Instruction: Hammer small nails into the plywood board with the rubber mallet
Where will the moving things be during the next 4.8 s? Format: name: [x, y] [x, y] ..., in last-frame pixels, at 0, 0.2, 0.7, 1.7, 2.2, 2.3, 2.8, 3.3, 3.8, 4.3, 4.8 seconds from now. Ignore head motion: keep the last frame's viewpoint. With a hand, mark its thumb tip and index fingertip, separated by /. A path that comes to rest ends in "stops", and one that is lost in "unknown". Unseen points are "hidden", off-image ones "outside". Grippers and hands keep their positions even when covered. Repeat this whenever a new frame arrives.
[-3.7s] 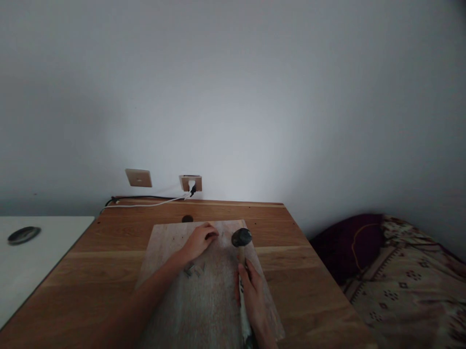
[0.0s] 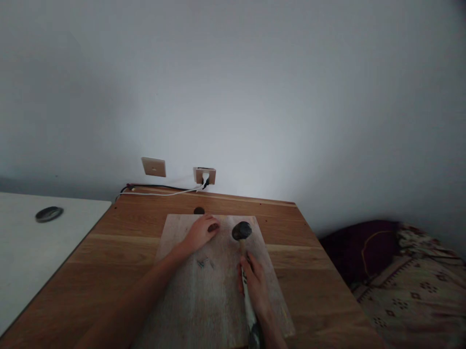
rubber mallet with black head: [244, 271] [238, 267] [227, 264] [234, 271] [238, 275] [238, 275] [222, 262] [224, 266] [231, 276] stops
left hand: [217, 229]/[220, 229] [215, 229]/[219, 227] [211, 231]/[219, 221] [212, 245]/[216, 246] [207, 230]/[212, 229] [207, 229]/[212, 229] [206, 231]/[212, 221] [202, 237]/[210, 228] [206, 271]/[210, 272] [201, 247]/[208, 246] [199, 228]/[205, 228]
right hand: [240, 255]/[239, 266] [232, 249]/[232, 259] [222, 245]/[221, 254] unknown

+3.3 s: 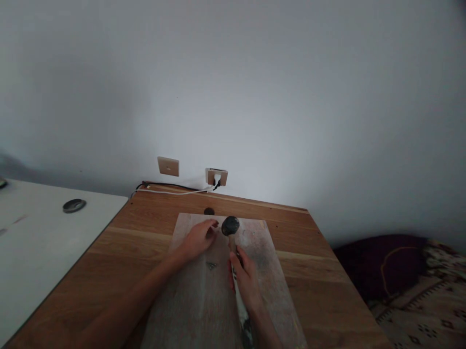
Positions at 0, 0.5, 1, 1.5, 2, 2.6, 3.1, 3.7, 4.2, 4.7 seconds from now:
rubber mallet with black head: [234, 269] [240, 279] [241, 277] [239, 276] [239, 276] [231, 269] [222, 263] [228, 278] [228, 277] [215, 263]
left hand: [212, 237]/[219, 228] [215, 272]/[219, 273] [211, 247]/[218, 247] [209, 228]/[214, 229] [212, 230]/[216, 229] [209, 230]/[215, 224] [206, 231]/[211, 219] [198, 244]/[202, 244] [204, 229]/[206, 229] [200, 231]/[206, 221]
right hand: [230, 251]/[228, 261] [236, 262]/[233, 270] [236, 262]/[232, 269] [236, 264]/[232, 261] [236, 263]/[231, 263] [226, 253]/[223, 263] [216, 245]/[214, 252] [225, 265]/[221, 266] [225, 266]/[219, 266] [209, 245]/[208, 253]

